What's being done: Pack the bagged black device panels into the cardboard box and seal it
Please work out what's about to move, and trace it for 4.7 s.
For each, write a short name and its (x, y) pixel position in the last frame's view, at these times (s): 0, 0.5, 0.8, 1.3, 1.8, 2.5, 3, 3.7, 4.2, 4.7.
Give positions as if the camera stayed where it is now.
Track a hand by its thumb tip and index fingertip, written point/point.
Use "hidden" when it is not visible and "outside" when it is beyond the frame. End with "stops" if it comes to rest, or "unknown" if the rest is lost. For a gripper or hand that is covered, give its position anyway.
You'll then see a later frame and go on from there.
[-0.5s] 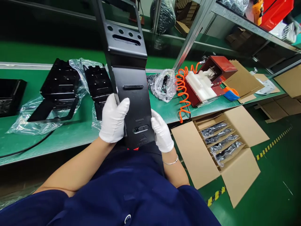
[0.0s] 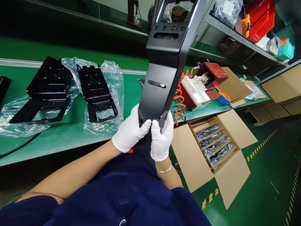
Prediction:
black device panel with window and four holes: (160, 72) (153, 73) (142, 73) (146, 71) (153, 69) (154, 69) (165, 65) (159, 72) (152, 73) (151, 74)
left hand: (152, 120)/(145, 103) (133, 104)/(140, 103) (141, 105)/(136, 98) (140, 110)/(137, 92) (149, 119)/(140, 101) (136, 114)/(136, 111) (132, 112)/(138, 102) (145, 113)/(143, 103) (144, 115)/(143, 106) (134, 110)/(138, 114)
right hand: (154, 120)/(167, 109) (156, 117)/(159, 105) (139, 120)/(148, 105) (154, 116)/(156, 106) (155, 121)/(167, 107) (143, 118)/(157, 101) (161, 115)/(168, 103) (149, 119)/(165, 108) (149, 118)/(162, 105) (150, 117)/(160, 105)

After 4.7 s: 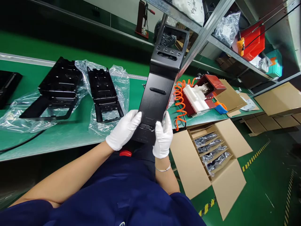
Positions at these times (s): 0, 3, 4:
black device panel with window and four holes: (160, 82) (152, 77) (156, 81)

